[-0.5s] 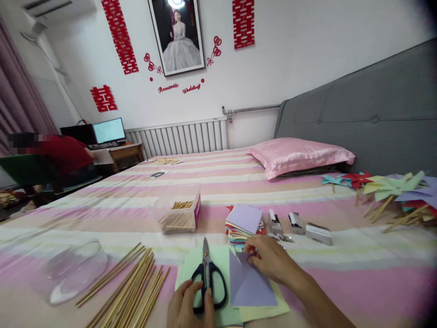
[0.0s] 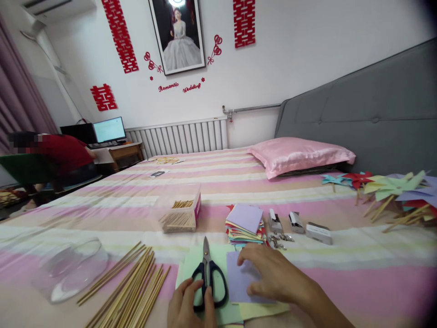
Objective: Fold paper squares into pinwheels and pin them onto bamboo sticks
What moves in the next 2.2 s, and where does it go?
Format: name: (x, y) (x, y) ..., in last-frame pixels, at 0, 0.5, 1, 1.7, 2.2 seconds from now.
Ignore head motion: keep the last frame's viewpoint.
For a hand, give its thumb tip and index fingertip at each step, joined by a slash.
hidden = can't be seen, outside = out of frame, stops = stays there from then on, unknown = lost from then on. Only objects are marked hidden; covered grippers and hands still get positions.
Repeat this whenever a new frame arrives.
purple paper square (pinwheel): (249, 278) (241, 279) (240, 268) (249, 232) (240, 233)
right hand: (250, 291)/(239, 266) (259, 304)/(230, 272) (252, 277)/(238, 274) (258, 228)/(250, 229) (254, 226)/(251, 227)

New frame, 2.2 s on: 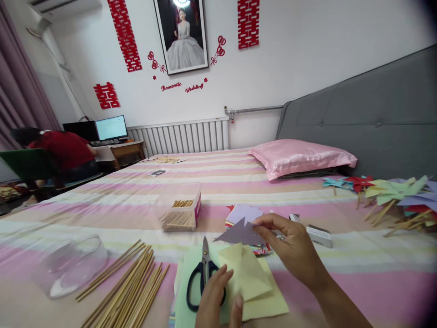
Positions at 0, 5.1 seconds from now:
purple paper square (pinwheel): (240, 233) (241, 294)
right hand: (255, 226)/(251, 228) (250, 286)/(229, 242)

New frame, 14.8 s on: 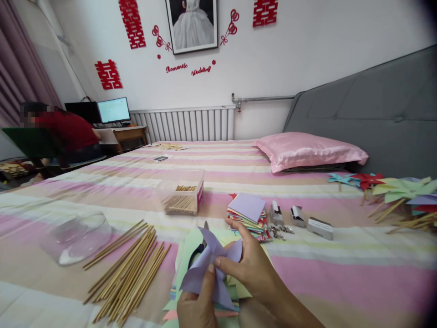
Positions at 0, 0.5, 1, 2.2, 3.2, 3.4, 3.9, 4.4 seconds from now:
purple paper square (pinwheel): (212, 264) (240, 270) (242, 281) (205, 268) (206, 260) (208, 259) (208, 263) (221, 268)
left hand: (215, 262)/(213, 265) (235, 267)/(235, 267) (243, 279)/(240, 289) (209, 266)/(206, 265) (212, 265)/(211, 271) (216, 266)/(214, 269) (207, 266)/(206, 266) (220, 269)/(220, 276)
right hand: (216, 261)/(226, 221) (243, 266)/(234, 221) (246, 279)/(230, 226) (219, 302)/(206, 303) (215, 263)/(219, 273) (217, 263)/(219, 273) (236, 250)/(238, 246) (289, 235)/(280, 229)

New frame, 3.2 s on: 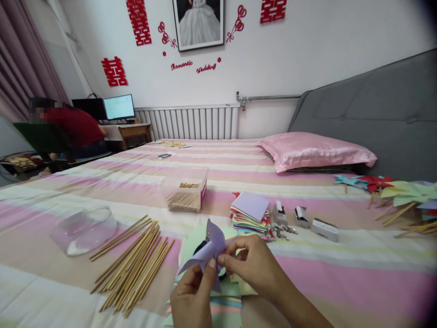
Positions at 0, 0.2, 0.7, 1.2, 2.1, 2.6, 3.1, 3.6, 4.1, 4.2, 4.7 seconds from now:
purple paper square (pinwheel): (210, 255) (212, 255) (212, 259) (224, 264) (228, 265) (229, 264) (222, 259) (224, 259) (222, 258) (223, 258) (227, 260)
small metal pin: hidden hidden hidden hidden (280, 225) (253, 247) (227, 272) (231, 271) stops
left hand: (216, 261)/(214, 267) (220, 262)/(217, 265) (211, 261)/(209, 261) (224, 265)/(223, 271) (229, 264)/(228, 273) (229, 265)/(229, 274) (229, 267)/(229, 275) (233, 267)/(232, 274) (230, 266)/(230, 274) (228, 267)/(229, 272) (227, 268)/(230, 275)
right hand: (219, 258)/(222, 269) (221, 259)/(223, 269) (240, 247)/(242, 243) (292, 235)/(284, 229) (283, 226)/(277, 224) (255, 248)/(254, 249) (237, 274)/(225, 280) (237, 270)/(231, 277) (235, 267)/(230, 274) (235, 266)/(231, 272) (240, 266)/(224, 226)

